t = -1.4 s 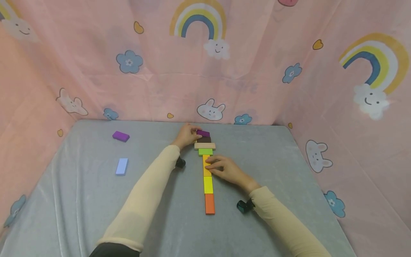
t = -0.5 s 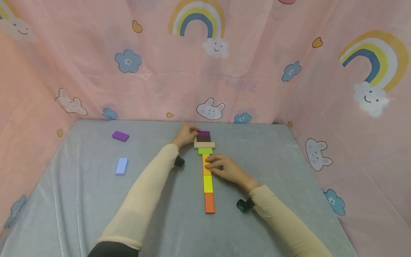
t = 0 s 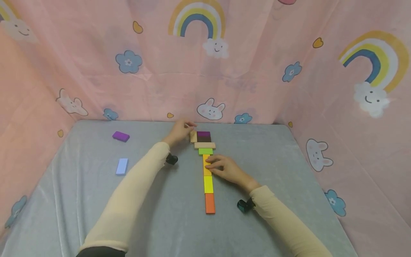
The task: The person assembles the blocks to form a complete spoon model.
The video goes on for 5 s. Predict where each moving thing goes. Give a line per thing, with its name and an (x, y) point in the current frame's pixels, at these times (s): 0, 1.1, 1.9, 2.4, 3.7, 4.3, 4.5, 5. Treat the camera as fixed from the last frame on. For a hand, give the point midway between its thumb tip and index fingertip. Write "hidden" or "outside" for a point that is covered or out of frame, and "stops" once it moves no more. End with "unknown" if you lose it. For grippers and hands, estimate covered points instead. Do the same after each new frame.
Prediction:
bright purple block: (121, 136) (121, 136) (121, 136) (121, 136) (147, 129) (169, 128) (178, 129) (195, 130)
left hand: (201, 127) (128, 129) (128, 136) (128, 136) (154, 129) (176, 128) (184, 128) (201, 130)

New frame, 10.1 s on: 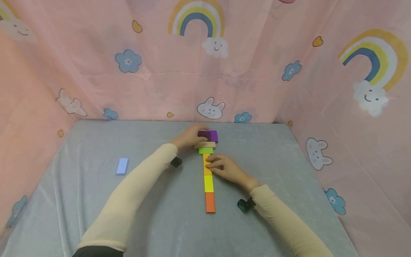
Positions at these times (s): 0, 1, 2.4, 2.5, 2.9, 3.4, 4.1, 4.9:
light blue block: (122, 166) hidden (123, 165) (123, 165) (124, 164) (126, 161) (139, 153) (161, 141)
left hand: (214, 134) (160, 148) (130, 164) (130, 164) (130, 166) (132, 164) (144, 156) (165, 144)

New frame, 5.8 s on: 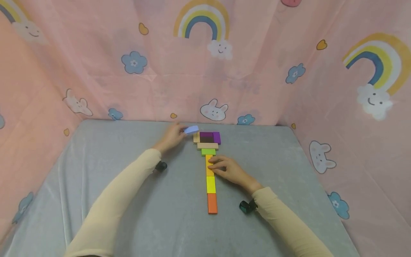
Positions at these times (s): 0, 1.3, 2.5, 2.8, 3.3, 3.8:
light blue block: (191, 130) (204, 127) stops
left hand: (194, 131) (206, 127) (207, 128) (207, 128) (205, 126) (199, 125)

